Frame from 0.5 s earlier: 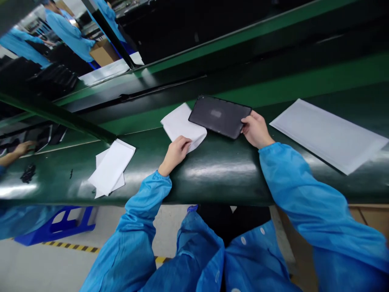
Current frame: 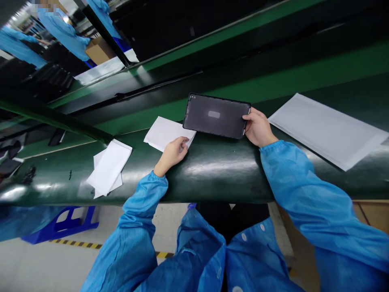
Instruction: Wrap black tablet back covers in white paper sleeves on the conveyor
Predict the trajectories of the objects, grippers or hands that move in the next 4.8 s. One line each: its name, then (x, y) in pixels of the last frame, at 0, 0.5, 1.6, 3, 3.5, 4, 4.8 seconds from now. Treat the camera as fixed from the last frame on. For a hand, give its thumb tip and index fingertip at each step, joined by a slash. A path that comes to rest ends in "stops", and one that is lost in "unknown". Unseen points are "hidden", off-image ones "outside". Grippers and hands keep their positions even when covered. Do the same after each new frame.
black tablet back cover: (217, 116) (212, 125) (199, 141) (218, 138) hidden hidden hidden
white paper sleeve: (168, 135) (161, 142) (165, 131) (193, 130) (203, 128) (238, 129) (365, 173)
white paper sleeve: (326, 130) (326, 130) (326, 130) (326, 130) (326, 130) (326, 130) (378, 169)
left hand: (185, 147)/(188, 142) (182, 144)/(181, 146) (183, 137)/(182, 143) (211, 138)/(209, 142) (174, 130)/(170, 125) (215, 131)/(207, 120) (320, 160)/(328, 140)
right hand: (240, 119)/(237, 111) (236, 122)/(232, 115) (212, 140)/(211, 129) (203, 147)/(204, 132) (215, 132)/(219, 125) (264, 130)/(271, 123) outside

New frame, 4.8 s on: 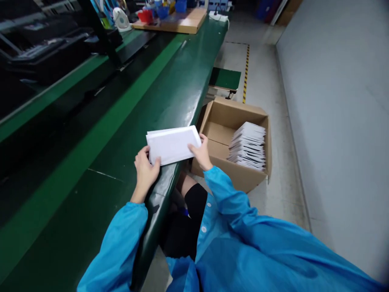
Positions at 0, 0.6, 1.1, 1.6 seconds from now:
white paper sleeve: (174, 145) (261, 113) hidden hidden
white paper sleeve: (173, 141) (261, 114) hidden hidden
left hand: (158, 157)/(150, 146) (195, 128)/(189, 117) stops
right hand: (186, 144)/(192, 134) (268, 121)/(267, 117) (252, 120)/(253, 121) unknown

